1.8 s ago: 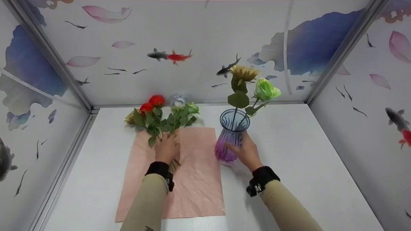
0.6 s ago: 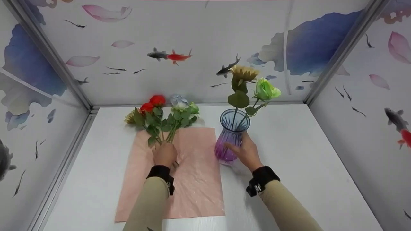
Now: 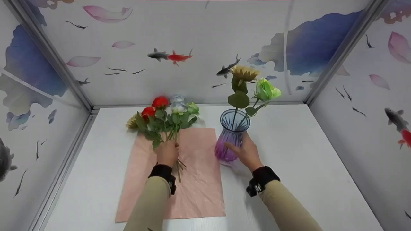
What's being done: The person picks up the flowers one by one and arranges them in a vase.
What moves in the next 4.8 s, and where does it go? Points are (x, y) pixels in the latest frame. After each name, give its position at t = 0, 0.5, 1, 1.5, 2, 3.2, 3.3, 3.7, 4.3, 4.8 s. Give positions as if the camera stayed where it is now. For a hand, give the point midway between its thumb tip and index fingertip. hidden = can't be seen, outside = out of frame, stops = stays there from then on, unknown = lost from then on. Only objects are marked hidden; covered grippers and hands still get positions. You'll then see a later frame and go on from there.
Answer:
pale blue rose with many leaves: (175, 126) (175, 127) (191, 126) (199, 118) (204, 106) (245, 97) (250, 91) (279, 90) (286, 86) (281, 93)
left hand: (181, 147) (178, 153) (181, 152) (187, 141) (193, 129) (223, 109) (226, 107) (246, 104) (255, 104) (255, 108)

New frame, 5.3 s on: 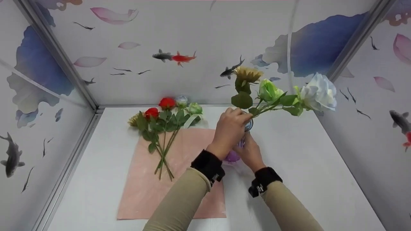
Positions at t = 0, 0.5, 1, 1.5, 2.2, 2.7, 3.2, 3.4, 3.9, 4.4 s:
pale blue rose with many leaves: (280, 105) (272, 106) (270, 112) (268, 120) (260, 117) stops
left hand: (253, 118) (249, 124) (247, 127) (248, 129) (240, 123) (224, 123) (211, 127) (205, 128) (195, 130) (188, 134)

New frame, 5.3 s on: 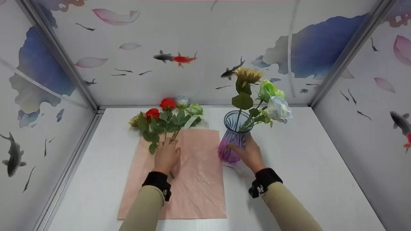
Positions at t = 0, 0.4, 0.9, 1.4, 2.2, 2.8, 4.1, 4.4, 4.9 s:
light green rose: (181, 125) (181, 125) (181, 125) (181, 125) (181, 127) (181, 127) (177, 120) (180, 118) (186, 110)
left hand: (182, 144) (181, 150) (180, 154) (180, 154) (175, 157) (173, 154) (169, 147) (171, 142) (180, 133)

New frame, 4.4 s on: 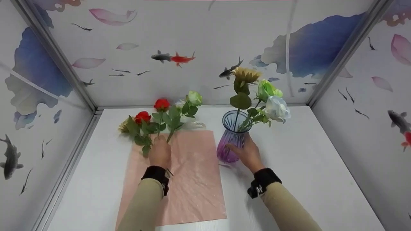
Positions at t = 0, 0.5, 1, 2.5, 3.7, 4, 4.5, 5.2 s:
light green rose: (179, 118) (184, 111) (196, 106) (174, 84) (217, 97) (225, 103) (238, 121) (263, 125)
left hand: (170, 142) (179, 133) (189, 126) (206, 105) (229, 117) (233, 121) (235, 126) (240, 131)

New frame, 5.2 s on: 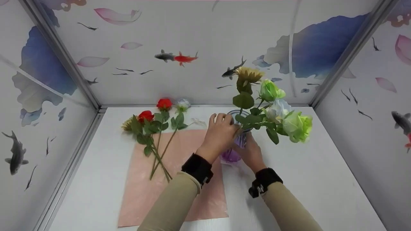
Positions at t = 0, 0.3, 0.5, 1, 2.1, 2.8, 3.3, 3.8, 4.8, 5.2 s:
left hand: (242, 130) (240, 130) (240, 130) (238, 130) (214, 137) (200, 141) (191, 144) (182, 148) (174, 157) (172, 158)

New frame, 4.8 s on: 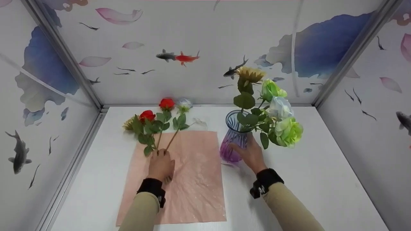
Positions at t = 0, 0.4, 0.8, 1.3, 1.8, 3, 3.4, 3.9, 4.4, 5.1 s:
pale blue rose with few leaves: (179, 126) (180, 127) (178, 127) (181, 130) (178, 126) (180, 125) (179, 120) (169, 110) (157, 108) (145, 107)
left hand: (175, 157) (173, 158) (172, 161) (170, 160) (169, 155) (168, 146) (172, 138) (176, 128) (181, 122) (183, 112)

